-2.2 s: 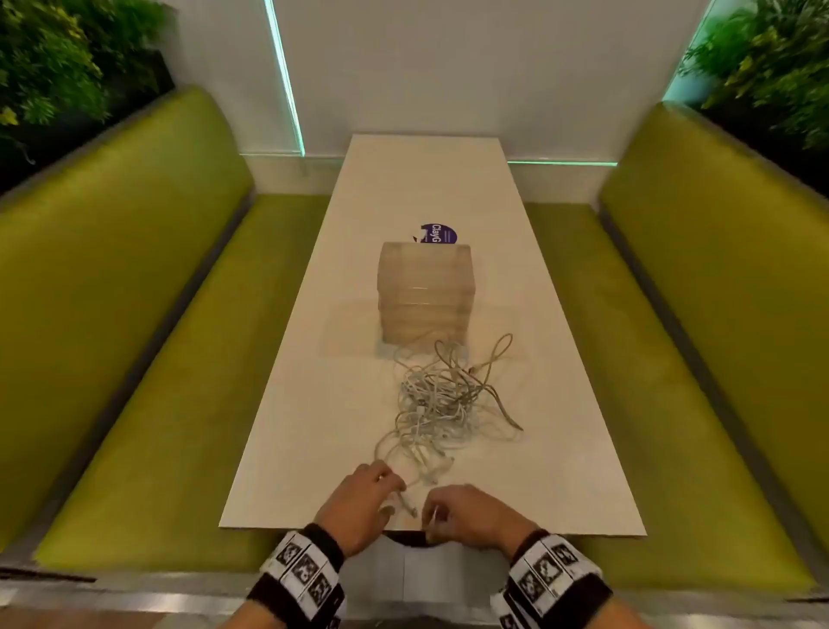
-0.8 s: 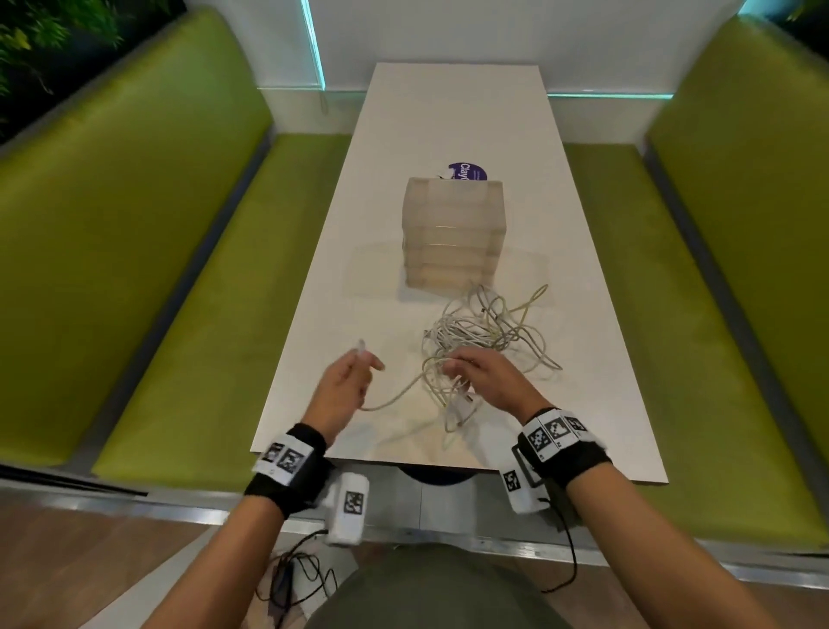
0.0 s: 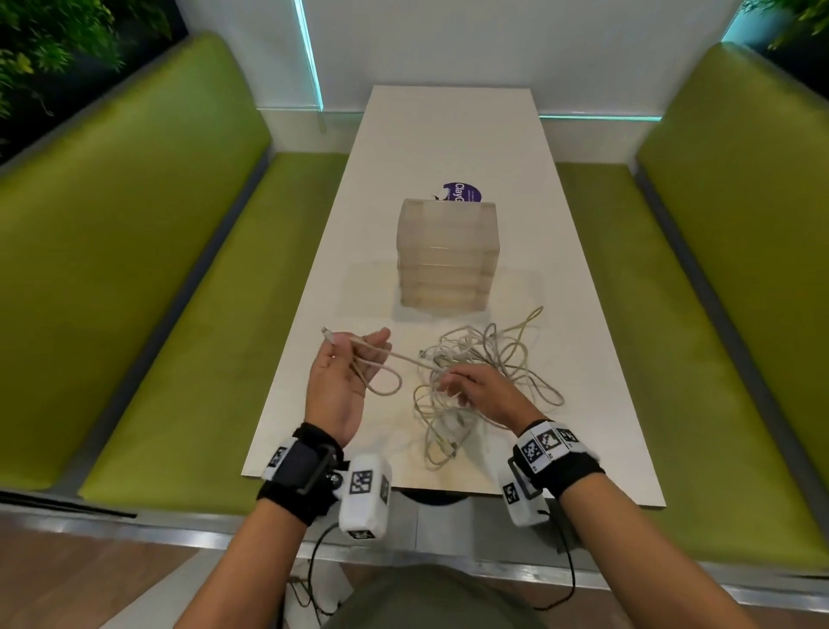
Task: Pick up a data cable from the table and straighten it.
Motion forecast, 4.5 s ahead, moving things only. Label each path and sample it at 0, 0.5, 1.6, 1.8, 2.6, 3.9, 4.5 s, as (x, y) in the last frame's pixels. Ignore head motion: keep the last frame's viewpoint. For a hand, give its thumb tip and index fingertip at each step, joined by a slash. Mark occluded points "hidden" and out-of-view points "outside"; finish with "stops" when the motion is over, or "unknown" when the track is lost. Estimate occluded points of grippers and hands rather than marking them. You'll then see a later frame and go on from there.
tangled pile of data cables: (477, 370) (478, 373) (475, 386) (465, 385) stops
grey-white data cable: (378, 368) (421, 368) (398, 353) (373, 316) (348, 330) (426, 344) (371, 331)
left hand: (343, 335)/(362, 344) (435, 374)/(424, 385) (408, 338)/(395, 364) (355, 314)/(348, 341) (368, 322)/(380, 336) (432, 350)/(446, 342) (390, 338)/(389, 341)
right hand: (446, 376)/(441, 391) (433, 366)/(430, 379) (448, 357)/(443, 368) (459, 350)/(451, 363) (434, 353)/(428, 365) (431, 359)/(428, 362) (439, 364)/(442, 334)

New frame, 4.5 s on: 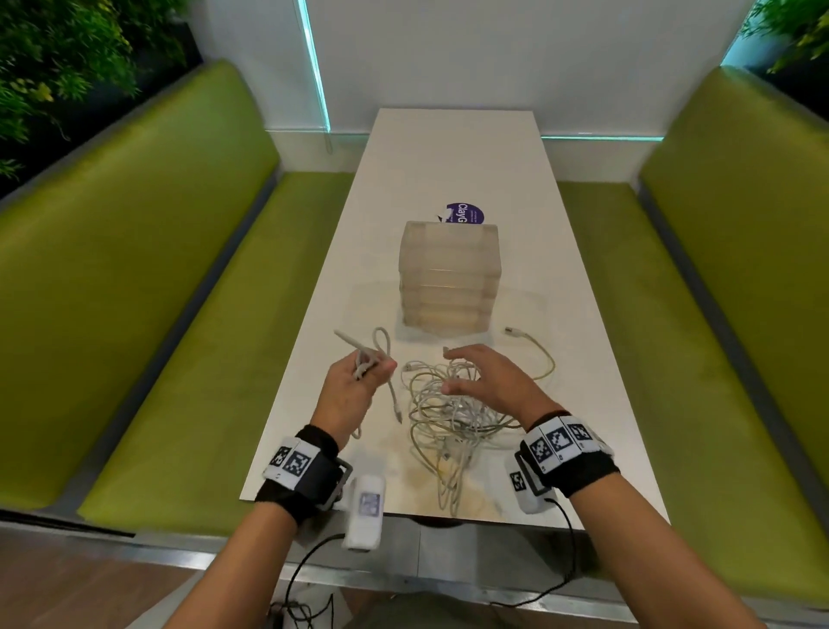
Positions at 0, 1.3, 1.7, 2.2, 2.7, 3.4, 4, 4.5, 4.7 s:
tangled pile of data cables: (451, 415) (451, 415) (451, 415) (451, 415) (451, 415) (451, 401) stops
grey-white data cable: (372, 355) (396, 500) (381, 510) (380, 486) (387, 482) (411, 437) (422, 457) (393, 444) (382, 468)
white data cable: hidden hidden hidden hidden hidden (440, 432) (448, 440) (431, 430) (448, 413)
left hand: (390, 362)/(389, 365) (390, 461)/(391, 476) (387, 433)/(394, 448) (352, 399)/(365, 404) (376, 407)/(393, 416) (436, 442)/(424, 449) (443, 458)/(438, 469) (418, 424)/(421, 427) (392, 422)/(411, 432)
right hand: (440, 388)/(444, 356) (428, 526)/(424, 464) (414, 537)/(414, 539) (458, 517)/(419, 489) (441, 500)/(442, 477) (450, 431)/(454, 424) (472, 417)/(461, 421) (443, 436)/(442, 450) (454, 418)/(445, 424)

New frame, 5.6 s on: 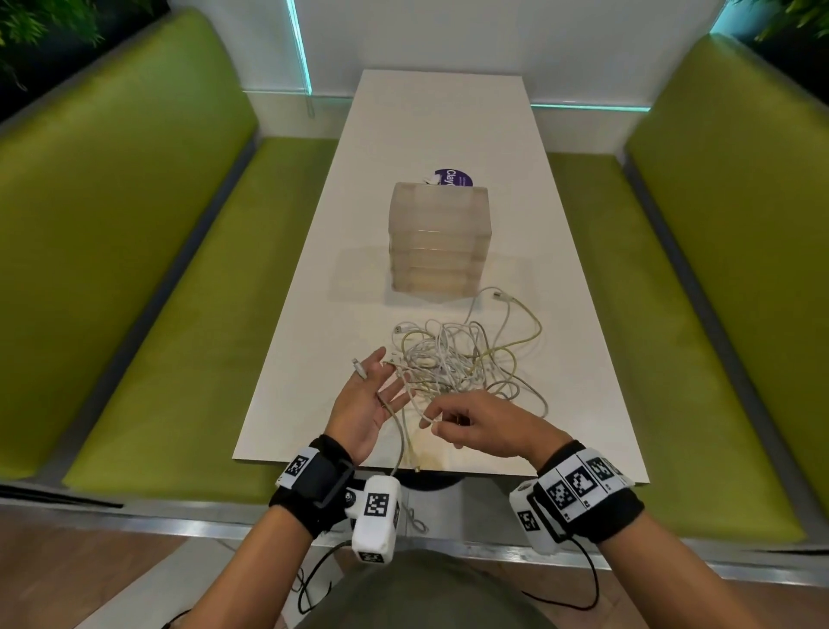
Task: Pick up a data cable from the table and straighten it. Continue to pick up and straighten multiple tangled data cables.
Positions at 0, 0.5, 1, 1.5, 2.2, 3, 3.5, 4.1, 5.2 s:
tangled pile of data cables: (456, 358) (456, 358) (456, 358) (456, 358) (454, 354) (453, 339) (438, 348) (439, 354) (445, 359)
grey-white data cable: (395, 421) (381, 431) (396, 417) (399, 418) (349, 416) (400, 346) (350, 388) (380, 392) (359, 277)
white data cable: (429, 419) (420, 411) (415, 428) (396, 405) (375, 378) (415, 348) (369, 348) (400, 323) (396, 298)
left hand: (382, 361)/(390, 349) (376, 372)/(382, 365) (378, 374)/(410, 364) (382, 357)/(395, 359) (301, 325)/(320, 337) (412, 335)/(430, 348) (358, 307)/(367, 328) (404, 312)/(402, 331) (381, 268)/(386, 288)
right hand: (434, 426)/(422, 425) (427, 420)/(404, 405) (419, 431)/(400, 422) (405, 440)/(391, 420) (437, 383)/(436, 399) (422, 361)/(426, 372) (451, 336)/(446, 345) (459, 333)/(457, 334) (460, 317)/(456, 319)

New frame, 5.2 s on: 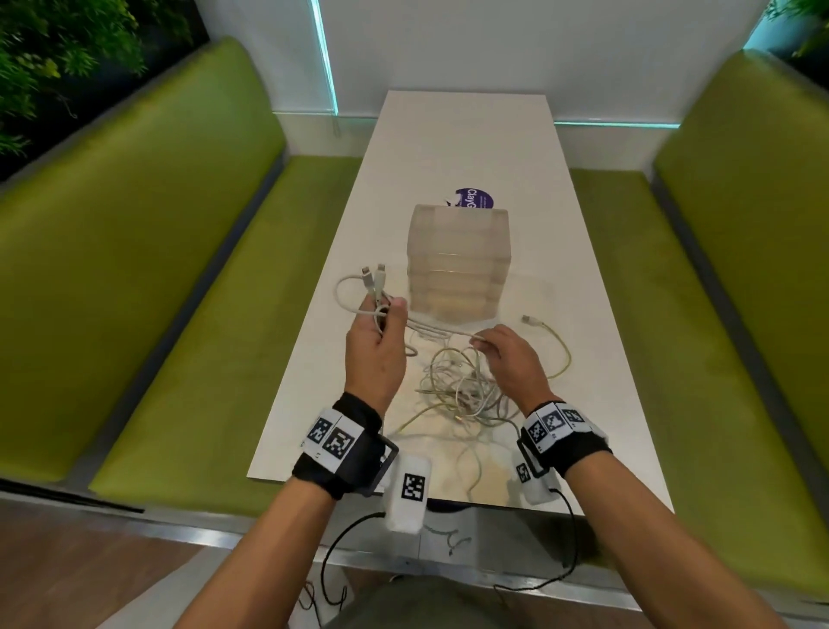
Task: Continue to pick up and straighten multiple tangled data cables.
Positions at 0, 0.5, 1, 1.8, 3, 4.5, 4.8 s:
grey-white data cable: (374, 305) (436, 334) (435, 345) (377, 447) (369, 453) (419, 444) (421, 440)
white data cable: (412, 323) (459, 340) (453, 337) (460, 462) (389, 467) (425, 450) (428, 450)
thin white data cable: hidden hidden hidden hidden hidden (427, 406) (418, 387)
left hand: (397, 296)/(401, 316) (460, 334)/(453, 349) (456, 348)/(446, 366) (373, 356)/(395, 362) (359, 367)/(379, 380) (419, 381)/(436, 378) (413, 381)/(431, 372)
right hand: (477, 342)/(473, 343) (475, 347)/(461, 337) (462, 346)/(461, 338) (453, 421)/(454, 417) (484, 450)/(466, 443) (432, 418)/(431, 412) (436, 398)/(438, 399)

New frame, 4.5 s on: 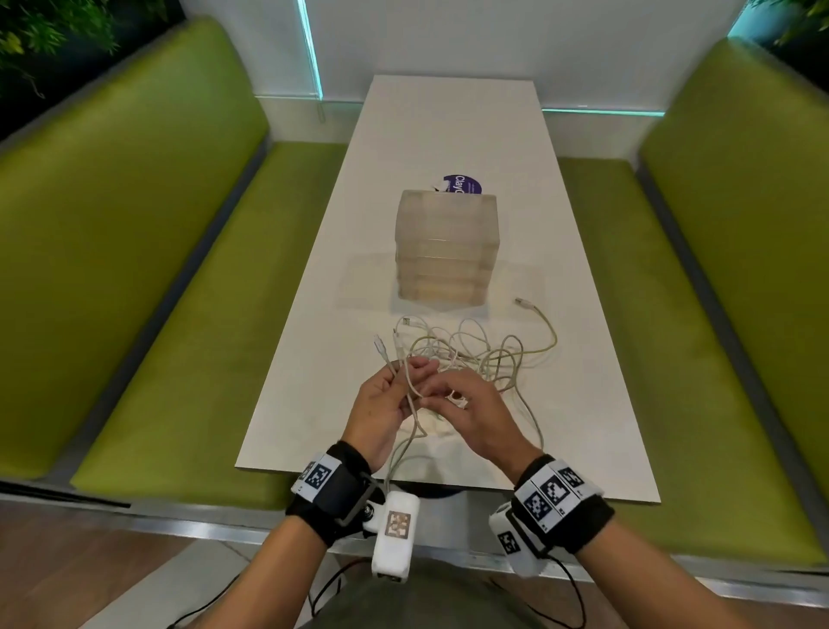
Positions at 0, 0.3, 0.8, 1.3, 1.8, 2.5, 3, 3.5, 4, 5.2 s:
tangled pile of data cables: (469, 359) (469, 359) (469, 359) (468, 358) (448, 350) (441, 355) (478, 358) (476, 350) (455, 360) (434, 359)
grey-white data cable: (409, 428) (412, 424) (413, 420) (383, 412) (345, 408) (373, 382) (421, 331) (425, 339) (393, 397) (371, 403)
white data cable: (416, 434) (418, 434) (421, 431) (393, 423) (345, 333) (359, 266) hidden hidden hidden (386, 297)
thin white data cable: (417, 390) (408, 371) (414, 373) (408, 372) (383, 374) (395, 317) (446, 370) (431, 331) (425, 330) (370, 343)
left hand: (409, 366)/(426, 363) (403, 366)/(421, 356) (405, 358)/(425, 352) (367, 335)/(383, 346) (361, 332)/(367, 338) (358, 283)/(380, 301) (451, 336)/(436, 352) (433, 349)/(424, 351) (422, 327)/(416, 339) (396, 312)/(386, 337)
right hand: (422, 403)/(421, 396) (426, 382)/(428, 383) (428, 390)/(431, 393) (425, 386)/(437, 398) (435, 339)/(438, 356) (443, 360)/(446, 366) (426, 356)/(433, 361) (434, 351)/(438, 353) (439, 339)/(451, 344) (415, 339)/(430, 348)

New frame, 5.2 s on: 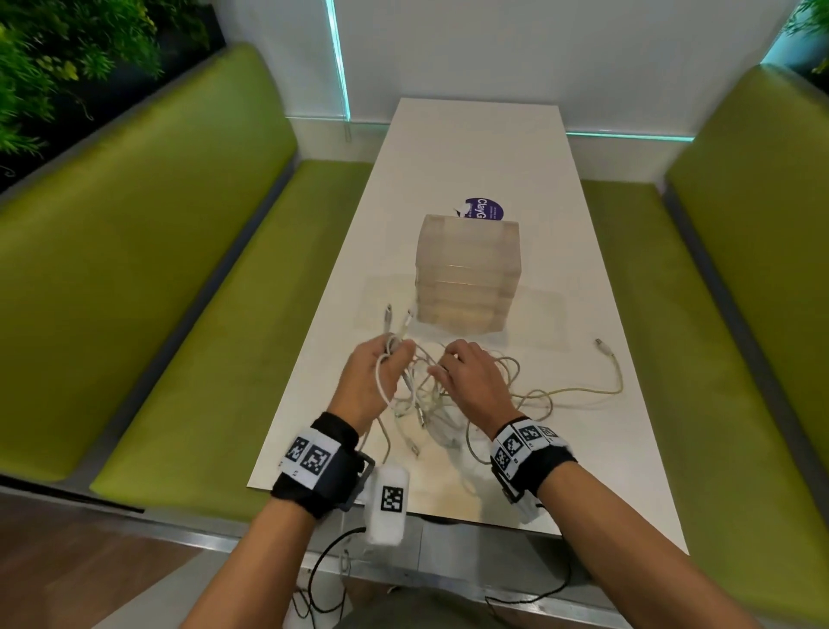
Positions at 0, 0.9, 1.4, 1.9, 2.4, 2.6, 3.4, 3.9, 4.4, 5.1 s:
tangled pile of data cables: (451, 396) (449, 404) (429, 401) (420, 401) (419, 430) stops
grey-white data cable: (385, 434) (399, 358) (377, 426) (355, 422) (340, 424) (355, 439) (372, 497) (354, 479) (356, 489) (349, 471)
white data cable: (404, 327) hidden hidden hidden (301, 317) (350, 338) (362, 429) (370, 494) (367, 504) (367, 476)
thin white data cable: (386, 370) (415, 364) (390, 350) (345, 348) (325, 345) (361, 368) (407, 437) (418, 448) (426, 458) (375, 559)
left hand: (414, 342)/(402, 367) (426, 350)/(426, 381) (393, 344)/(389, 359) (345, 338)/(348, 348) (330, 333)/(327, 349) (370, 358)/(366, 375) (430, 465)/(416, 464) (373, 404)/(381, 397) (384, 405)/(385, 415) (357, 371)/(368, 389)
right hand: (432, 366)/(446, 375) (432, 373)/(431, 369) (424, 366)/(437, 372) (411, 377)/(416, 367) (432, 406)/(433, 370) (404, 435)/(407, 353) (404, 457)/(405, 424) (431, 440)/(431, 439) (416, 452)/(420, 449) (415, 586)/(380, 552)

